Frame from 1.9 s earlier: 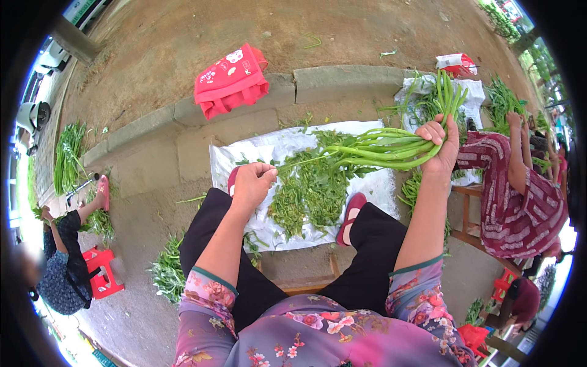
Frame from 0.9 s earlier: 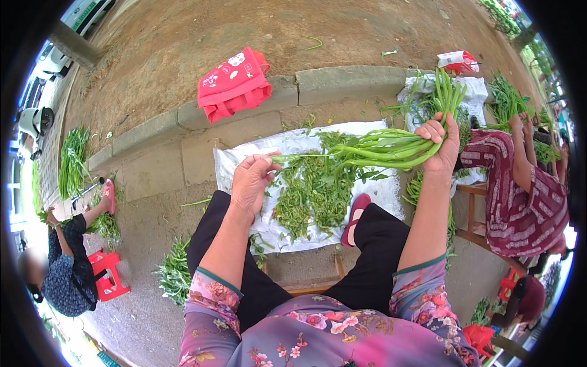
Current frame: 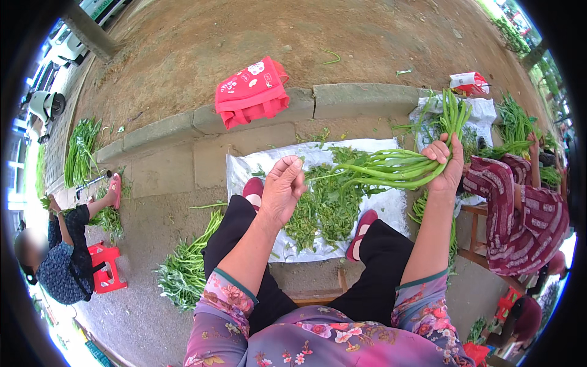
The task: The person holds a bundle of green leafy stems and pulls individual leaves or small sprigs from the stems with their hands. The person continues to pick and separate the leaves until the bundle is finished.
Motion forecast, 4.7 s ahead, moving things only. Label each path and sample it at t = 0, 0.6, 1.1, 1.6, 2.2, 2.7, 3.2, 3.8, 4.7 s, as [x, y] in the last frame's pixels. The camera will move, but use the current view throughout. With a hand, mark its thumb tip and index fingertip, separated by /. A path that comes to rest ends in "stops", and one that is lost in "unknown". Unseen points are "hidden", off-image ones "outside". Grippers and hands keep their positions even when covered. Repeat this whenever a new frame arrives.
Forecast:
bundle of green leafy stems: [405, 170] [408, 171] [407, 171] [394, 176] [404, 172] [404, 169] [404, 169] [408, 167] [387, 170]
left hand: [298, 163]/[297, 164] [296, 171]/[297, 169] [313, 192]/[310, 191] [334, 189]/[330, 186] [319, 196]/[318, 196] [299, 188]/[298, 187] [293, 185]/[294, 186] [284, 174]/[286, 175] [329, 192]/[332, 187]
right hand: [456, 135]/[449, 138] [458, 136]/[451, 139] [455, 135]/[449, 137] [442, 130]/[434, 134] [453, 133]/[446, 136] [454, 132]/[447, 135] [453, 132]/[447, 136] [456, 134]/[450, 138] [444, 125]/[436, 130]

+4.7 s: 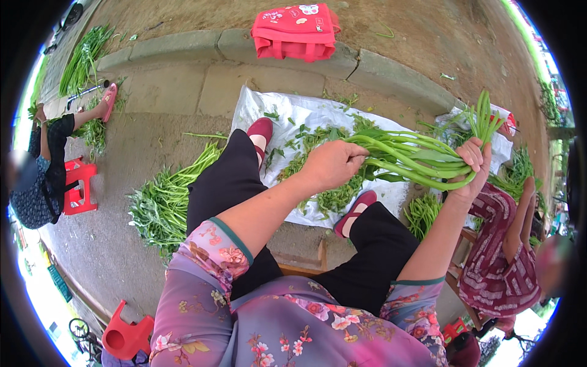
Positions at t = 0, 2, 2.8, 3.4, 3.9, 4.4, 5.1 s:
bundle of green leafy stems: [427, 160] [448, 168] [449, 169] [444, 165] [437, 160] [429, 158] [429, 159]
left hand: [359, 158]/[361, 154] [322, 140]/[319, 140] [312, 119]/[312, 122] [317, 118]/[313, 118] [337, 134]/[333, 141] [348, 149]/[346, 142] [361, 151]/[357, 145]
right hand: [490, 145]/[483, 145] [498, 163]/[492, 165] [496, 162]/[491, 163] [497, 160]/[493, 161] [496, 154]/[491, 154] [487, 140]/[482, 143] [487, 140]/[482, 142]

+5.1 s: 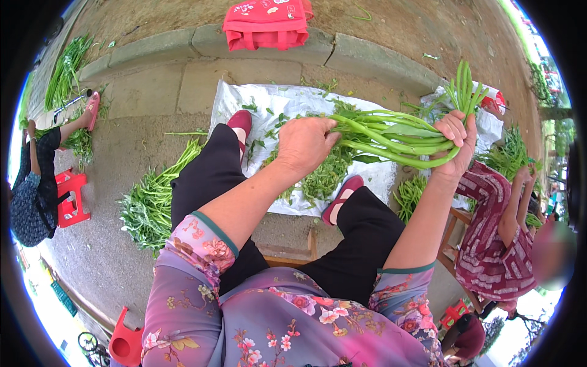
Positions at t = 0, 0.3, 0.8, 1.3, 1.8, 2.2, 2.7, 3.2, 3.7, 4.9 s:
bundle of green leafy stems: [409, 139] [409, 139] [420, 135] [431, 140] [434, 143] [431, 144] [431, 141] [422, 142] [405, 139] [425, 142]
left hand: [336, 136]/[331, 130] [337, 136]/[331, 130] [341, 148]/[341, 151] [328, 148]/[327, 149] [314, 142]/[313, 143] [306, 138]/[309, 138] [301, 134]/[305, 132] [314, 132]/[315, 129] [319, 139]/[319, 128] [311, 136]/[308, 136]
right hand: [473, 116]/[467, 118] [471, 116]/[464, 119] [481, 128]/[475, 129] [487, 137]/[481, 137] [490, 145]/[485, 144] [489, 145]/[483, 144] [490, 143]/[484, 143] [486, 132]/[481, 133] [476, 114]/[468, 116] [485, 132]/[479, 133]

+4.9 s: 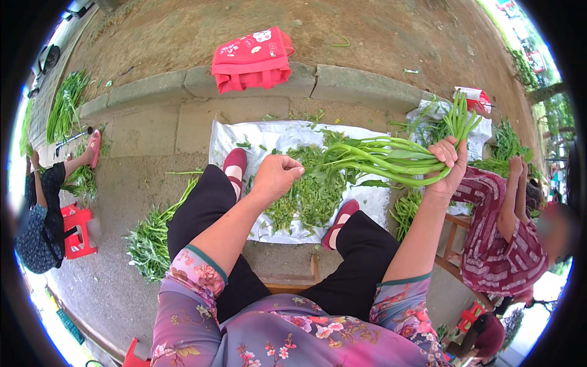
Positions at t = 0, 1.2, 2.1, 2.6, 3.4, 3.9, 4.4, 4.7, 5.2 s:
bundle of green leafy stems: [407, 161] [405, 160] [382, 161] [392, 159] [396, 159] [397, 158] [398, 158] [387, 159] [384, 159]
left hand: [301, 171]/[299, 171] [290, 169]/[294, 162] [306, 172]/[305, 169] [302, 172]/[301, 172] [293, 163]/[295, 169] [286, 158]/[289, 162] [291, 159]/[292, 149] [306, 164]/[306, 158] [308, 169]/[307, 168]
right hand: [465, 140]/[458, 143] [466, 140]/[459, 142] [443, 123]/[436, 127] [455, 131]/[448, 134] [458, 132]/[450, 135] [458, 131]/[451, 134] [460, 132]/[453, 135] [449, 126]/[441, 130] [446, 124]/[438, 128]

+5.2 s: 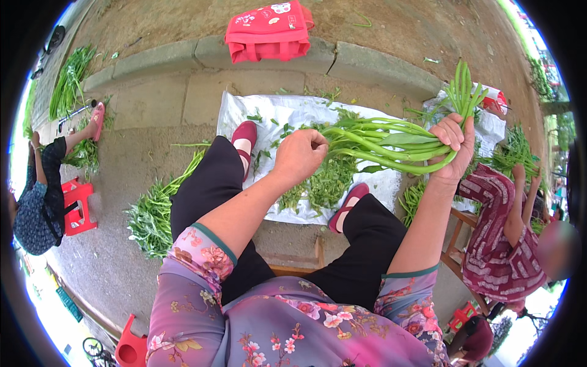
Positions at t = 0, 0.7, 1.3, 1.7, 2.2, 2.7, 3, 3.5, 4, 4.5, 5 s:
left hand: [323, 148]/[322, 147] [323, 149]/[320, 150] [320, 147]/[318, 146] [312, 143]/[310, 144] [302, 136]/[304, 137] [314, 148]/[314, 136] [324, 147]/[324, 137] [325, 144]/[322, 143] [320, 147]/[318, 143] [317, 137]/[318, 139] [318, 141]/[315, 140]
right hand: [472, 118]/[463, 122] [476, 124]/[470, 128] [479, 128]/[472, 129] [477, 130]/[471, 132] [474, 128]/[469, 130] [478, 130]/[472, 131] [469, 124]/[464, 126] [465, 121]/[460, 123] [471, 126]/[465, 128] [475, 126]/[467, 129] [476, 129]/[469, 130]

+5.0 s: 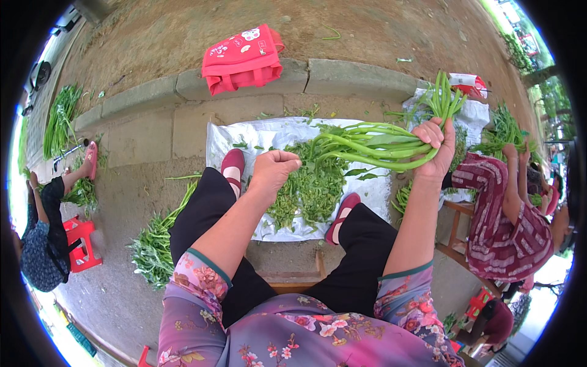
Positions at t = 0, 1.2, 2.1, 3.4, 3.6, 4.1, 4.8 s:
bundle of green leafy stems: [390, 147] [376, 150] [377, 148] [367, 134] [381, 130] [387, 141] [373, 152]
left hand: [299, 161]/[296, 159] [304, 158]/[305, 158] [301, 157]/[301, 156] [295, 146]/[293, 150] [297, 146]/[295, 148] [314, 145]/[311, 144] [310, 152]/[305, 153]
right hand: [450, 120]/[443, 123] [438, 114]/[430, 118] [438, 115]/[431, 120] [454, 118]/[446, 124] [475, 134]/[469, 141] [462, 131]/[456, 135] [442, 120]/[433, 124]

